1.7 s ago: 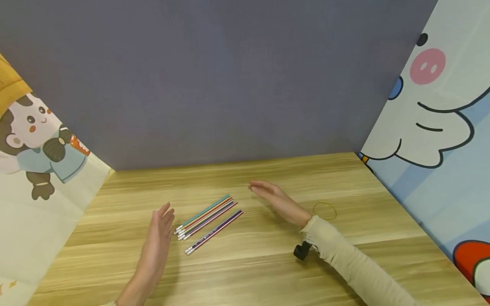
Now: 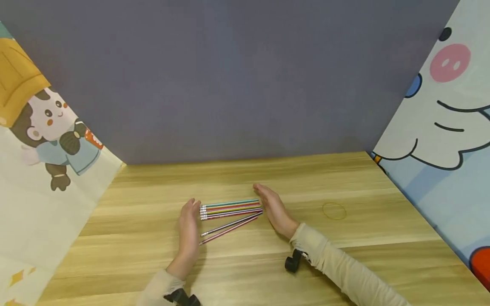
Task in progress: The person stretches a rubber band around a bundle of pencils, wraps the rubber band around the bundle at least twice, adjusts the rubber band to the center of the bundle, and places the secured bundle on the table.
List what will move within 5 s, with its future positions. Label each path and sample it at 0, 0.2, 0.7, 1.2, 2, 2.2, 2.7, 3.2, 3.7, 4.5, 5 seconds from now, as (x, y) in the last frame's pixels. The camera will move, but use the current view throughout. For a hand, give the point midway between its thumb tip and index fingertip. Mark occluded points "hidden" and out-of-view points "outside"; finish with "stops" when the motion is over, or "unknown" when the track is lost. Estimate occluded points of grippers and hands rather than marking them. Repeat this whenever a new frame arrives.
left hand: (191, 202) (192, 199) (195, 198) (196, 187) (210, 200) (204, 191) (201, 193) (202, 192) (200, 193) (197, 194) (226, 215)
right hand: (258, 187) (257, 186) (259, 187) (260, 187) (261, 184) (260, 184) (262, 186) (260, 187) (261, 188) (267, 192) (251, 219)

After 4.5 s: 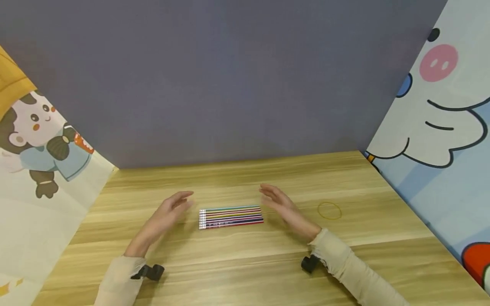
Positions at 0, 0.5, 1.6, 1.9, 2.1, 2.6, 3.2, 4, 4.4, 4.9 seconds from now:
bundle of colorful pencils: (231, 217) (231, 217) (230, 218) (229, 218) (229, 219) (233, 224) (233, 242) (244, 229) stops
left hand: (192, 198) (221, 218) (221, 223) (221, 228) (221, 229) (223, 235) (246, 249) (261, 236) stops
right hand: (263, 194) (247, 221) (241, 220) (243, 222) (243, 222) (244, 227) (250, 235) (249, 185) (249, 196) (249, 191)

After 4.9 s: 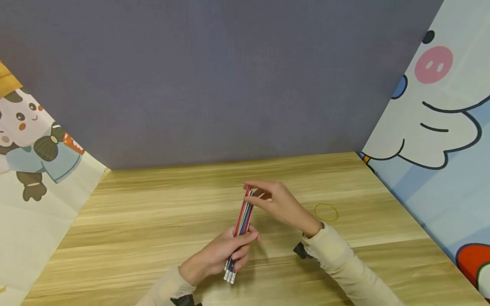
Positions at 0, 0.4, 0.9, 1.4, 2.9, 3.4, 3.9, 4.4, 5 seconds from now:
bundle of colorful pencils: (240, 234) (237, 235) (235, 236) (234, 233) (225, 222) (227, 224) (231, 230) (232, 230) (238, 236)
yellow rubber band: (326, 212) (326, 212) (326, 212) (326, 212) (326, 212) (325, 212) (323, 203) (322, 185) (291, 199)
left hand: (259, 239) (258, 231) (256, 229) (252, 222) (240, 209) (242, 212) (248, 219) (248, 219) (257, 229)
right hand: (245, 193) (244, 196) (242, 196) (249, 192) (269, 194) (325, 203) (326, 198) (318, 178) (292, 201)

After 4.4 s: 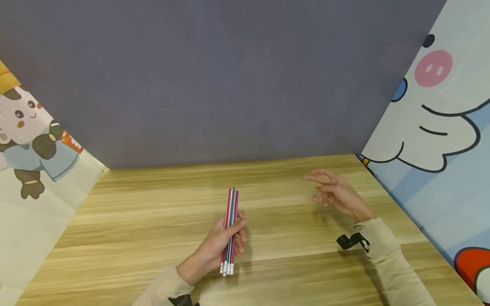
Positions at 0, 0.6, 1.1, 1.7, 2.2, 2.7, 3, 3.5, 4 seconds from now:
bundle of colorful pencils: (230, 231) (236, 237) (248, 248) (253, 248) (241, 230) (246, 231) (243, 226) (241, 225) (243, 239)
yellow rubber band: (321, 187) (290, 201) (265, 209) (267, 226) (267, 201) (262, 207) (258, 205) (257, 208) (269, 223)
left hand: (247, 220) (256, 230) (271, 248) (275, 250) (262, 229) (265, 231) (261, 226) (259, 224) (253, 242)
right hand: (317, 180) (291, 203) (263, 215) (266, 229) (285, 203) (275, 217) (271, 210) (264, 215) (264, 237)

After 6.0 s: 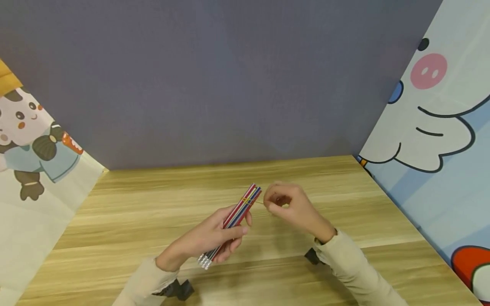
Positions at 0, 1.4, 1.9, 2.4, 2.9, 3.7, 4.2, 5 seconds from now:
bundle of colorful pencils: (230, 225) (240, 245) (235, 249) (232, 239) (230, 238) (239, 199) (245, 205) (242, 203)
yellow rubber band: (250, 201) (263, 232) (259, 234) (255, 221) (255, 216) (262, 195) (262, 203) (260, 202)
left hand: (250, 229) (252, 256) (252, 260) (251, 250) (248, 248) (221, 187) (221, 186) (215, 186)
right hand: (267, 205) (271, 239) (269, 240) (265, 232) (262, 211) (268, 196) (266, 201) (266, 204)

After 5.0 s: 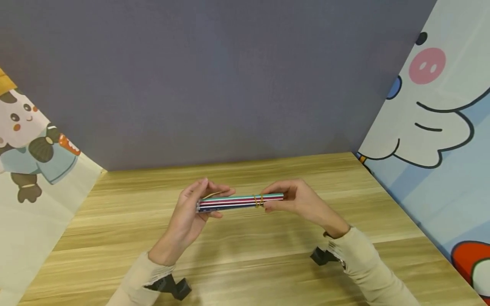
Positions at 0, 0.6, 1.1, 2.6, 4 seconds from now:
bundle of colorful pencils: (240, 202) (244, 204) (249, 209) (251, 218) (249, 214)
yellow rubber band: (259, 201) (258, 203) (262, 207) (262, 218) (257, 213)
left hand: (213, 186) (216, 190) (225, 195) (233, 203) (237, 215)
right hand: (265, 202) (264, 204) (260, 211) (259, 228) (266, 222)

